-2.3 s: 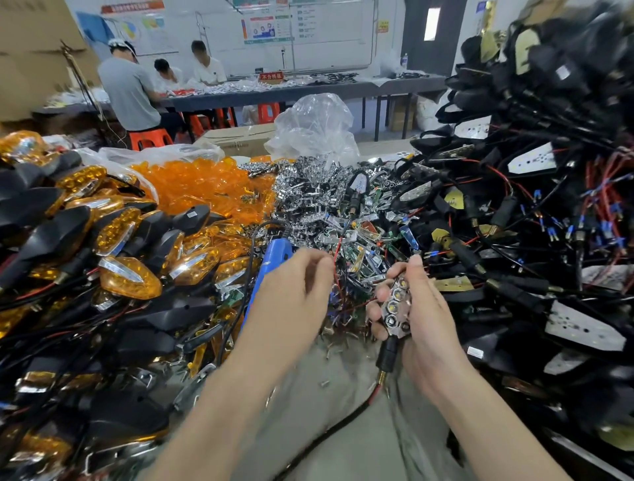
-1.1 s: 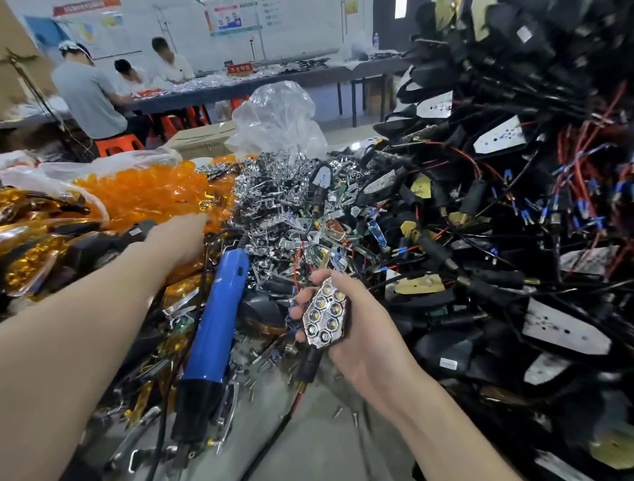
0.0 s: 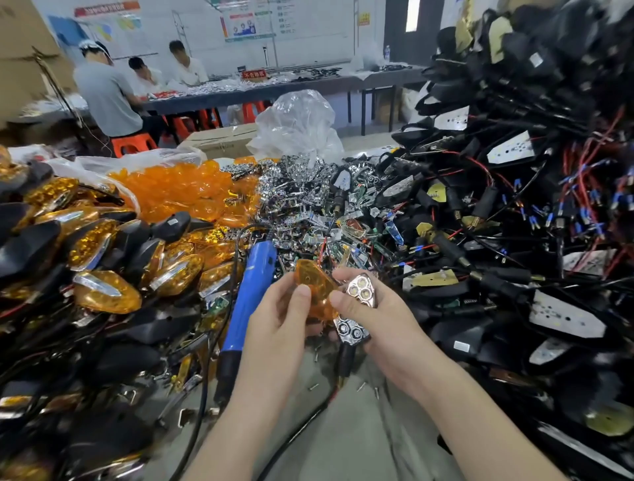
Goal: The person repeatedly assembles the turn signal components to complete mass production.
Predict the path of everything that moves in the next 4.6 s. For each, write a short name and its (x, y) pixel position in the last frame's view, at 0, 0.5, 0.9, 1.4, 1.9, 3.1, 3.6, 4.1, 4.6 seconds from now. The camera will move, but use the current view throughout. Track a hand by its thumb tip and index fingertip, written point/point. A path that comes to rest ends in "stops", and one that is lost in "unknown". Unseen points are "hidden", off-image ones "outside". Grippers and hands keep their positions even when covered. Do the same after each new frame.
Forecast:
black wired lamp base with silver LED board: (355, 309) (370, 300) (364, 308) (375, 302) (371, 297) (380, 293) (375, 296) (374, 297) (370, 303)
amber plastic lens cover: (316, 289) (330, 276) (328, 277) (306, 288) (296, 287) (327, 310) (331, 310) (355, 300) (362, 304)
left hand: (301, 287)/(306, 272) (330, 300)/(321, 265) (345, 293)/(322, 272) (327, 304)/(311, 270) (320, 293)/(320, 278) (355, 332)/(335, 289) (364, 335)/(342, 289) (377, 331)/(358, 278) (374, 333)/(367, 293)
right hand: (326, 298)/(328, 277) (333, 294)/(342, 282) (343, 283)/(341, 280) (377, 261)/(366, 272) (365, 293)/(360, 265) (385, 296)/(377, 263) (379, 302)/(369, 270) (371, 308)/(351, 276) (352, 281)/(347, 274)

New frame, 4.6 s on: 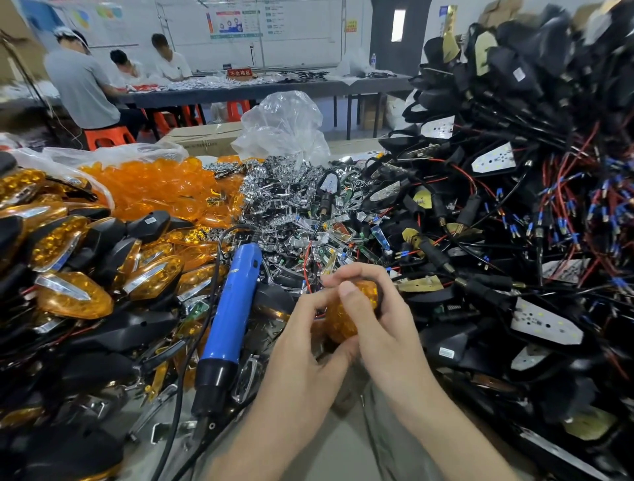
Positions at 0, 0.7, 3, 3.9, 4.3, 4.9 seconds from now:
black wired lamp base with silver LED board: (359, 309) (325, 294) (350, 333) (388, 309) (387, 309) (383, 313)
amber plastic lens cover: (350, 310) (329, 305) (353, 329) (388, 306) (387, 306) (382, 310)
left hand: (361, 340)/(355, 300) (338, 317)/(322, 289) (333, 311)/(350, 320) (324, 339)/(317, 330) (323, 337)/(320, 332) (341, 281)/(335, 272)
right hand: (340, 286)/(335, 280) (350, 286)/(323, 271) (363, 275)/(346, 302) (419, 256)/(384, 277) (419, 252)/(382, 278) (401, 257)/(375, 284)

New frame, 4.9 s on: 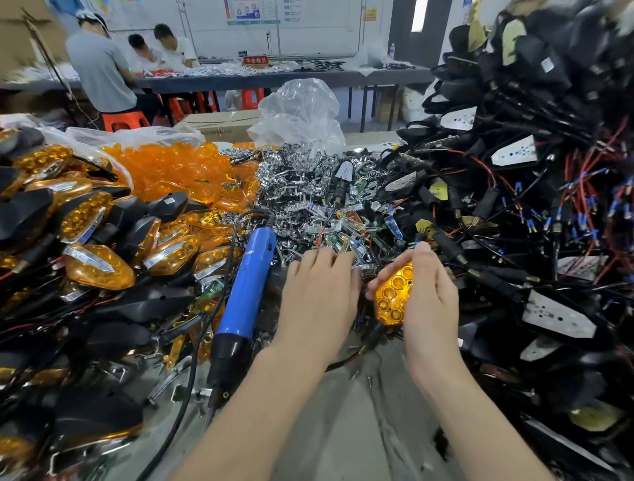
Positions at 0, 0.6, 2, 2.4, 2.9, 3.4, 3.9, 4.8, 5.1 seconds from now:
black wired lamp base with silver LED board: (396, 298) (385, 300) (375, 293) (372, 296) (369, 296) (367, 297) (370, 294) (364, 300) (372, 301)
amber plastic lens cover: (395, 295) (383, 297) (375, 289) (368, 292) (364, 292) (362, 294) (365, 292) (357, 296) (363, 297)
chrome trim strip: hidden (348, 256) (336, 277) (348, 278) stops
left hand: (355, 266)/(349, 257) (330, 264)/(341, 262) (337, 281)/(350, 260) (348, 291)/(352, 269) (350, 292)/(354, 273) (347, 292)/(355, 270) (352, 293)/(358, 277) (345, 295)/(351, 274) (351, 294)/(352, 282)
right hand: (416, 244)/(389, 269) (394, 246)/(375, 262) (386, 259)/(368, 255) (381, 252)/(356, 252) (374, 255)/(355, 244) (376, 259)/(353, 246) (383, 254)/(353, 248) (372, 264)/(348, 252) (374, 259)/(353, 246)

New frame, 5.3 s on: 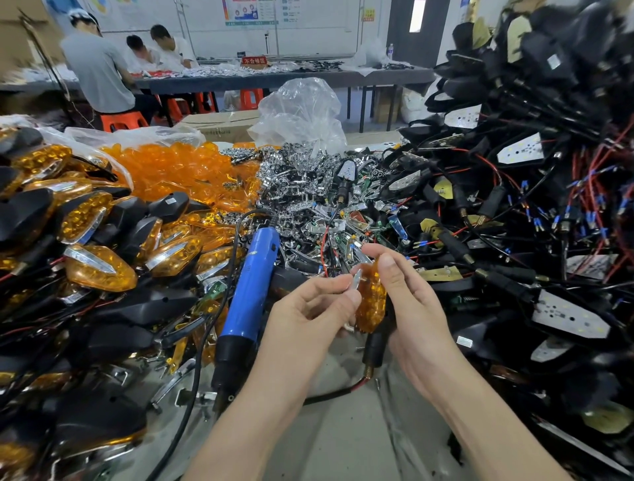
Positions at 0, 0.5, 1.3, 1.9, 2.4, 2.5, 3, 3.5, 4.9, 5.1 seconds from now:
black wired lamp base with silver LED board: (377, 303) (384, 306) (384, 309) (393, 302) (395, 300) (394, 296) (401, 301) (397, 301) (398, 288) (423, 284)
amber plastic lens cover: (369, 299) (377, 302) (379, 306) (386, 297) (388, 295) (385, 292) (394, 290) (391, 290) hidden hidden
chrome trim strip: (355, 283) (361, 286) (367, 288) (371, 289) (376, 290) (373, 288) (380, 291) (379, 289) hidden hidden
left hand: (359, 294)/(358, 284) (364, 298)/(366, 290) (369, 296)/(374, 276) (373, 301)/(376, 283) (373, 300)/(382, 277) (369, 299)/(380, 275) (419, 343)/(386, 267) (395, 329)/(364, 290) (399, 312)/(402, 335) (325, 281)/(336, 305)
right hand: (380, 259)/(356, 253) (378, 256)/(360, 257) (378, 254)/(364, 255) (402, 243)/(372, 259) (404, 245)/(377, 257) (402, 248)/(377, 253) (408, 241)/(394, 263) (410, 243)/(400, 261) (410, 242)/(384, 244) (430, 233)/(415, 235)

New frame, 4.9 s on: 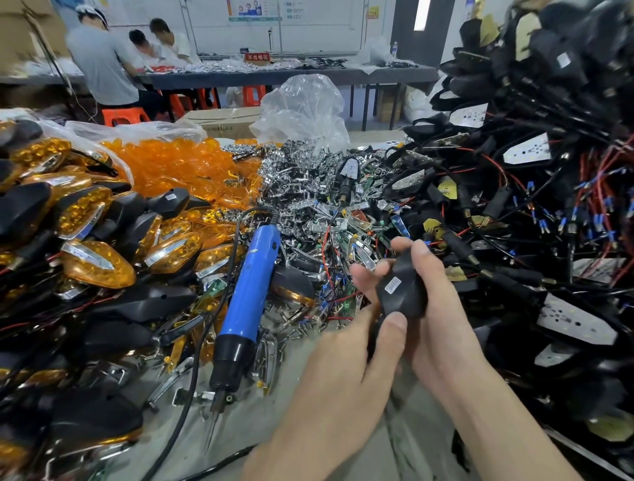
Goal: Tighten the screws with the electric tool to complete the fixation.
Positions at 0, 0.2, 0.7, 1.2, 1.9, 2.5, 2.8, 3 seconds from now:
black wired lamp base with silver LED board: (402, 289) (428, 285) (419, 284) (372, 294) (362, 298) (371, 299) stops
blue electric screwdriver: (249, 297) (249, 297) (249, 297) (249, 297) (249, 297) (247, 294) (238, 275) (178, 200)
left hand: (403, 314)/(405, 337) (327, 281)/(338, 305) (346, 323)/(336, 318) (342, 279)/(350, 286) (344, 279)/(355, 264) (271, 294)/(235, 290) (261, 267)/(241, 277) (211, 192)/(192, 187)
right hand: (415, 242)/(388, 243) (435, 233)/(420, 235) (440, 237)/(405, 247) (388, 259)/(357, 265) (376, 263)/(339, 270) (360, 277)/(358, 265) (357, 278)/(356, 264) (357, 274)/(351, 265)

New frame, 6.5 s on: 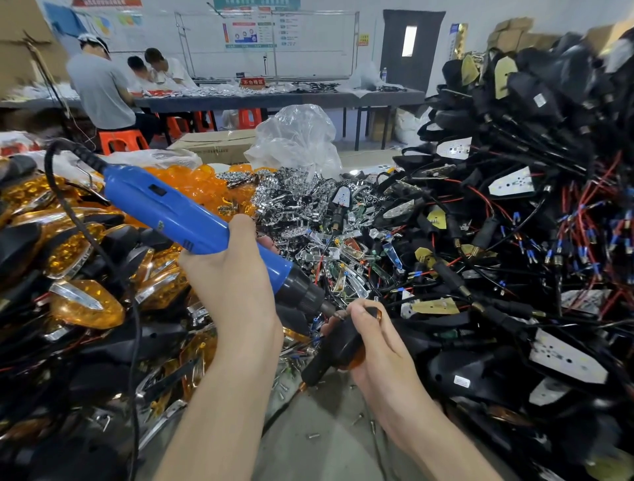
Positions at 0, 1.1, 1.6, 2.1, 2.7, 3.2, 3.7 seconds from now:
black wired lamp base with silver LED board: (346, 340) (346, 339) (348, 336) (436, 329) (430, 264) (298, 151) (62, 98)
amber plastic lens cover: (357, 357) (356, 356) (361, 355) (454, 344) (391, 276) (310, 187) (80, 130)
blue electric screwdriver: (210, 238) (208, 238) (205, 239) (227, 311) (258, 322) stops
left hand: (247, 221)/(218, 221) (246, 220)/(225, 232) (229, 211)/(232, 221) (202, 286)/(216, 279) (351, 320)/(375, 312) (206, 248)/(247, 231) outside
right hand: (352, 308)/(341, 315) (354, 310)/(341, 317) (351, 306)/(342, 311) (424, 286)/(425, 294) (422, 177)/(425, 217) (331, 76)/(301, 103) (95, 55)/(76, 76)

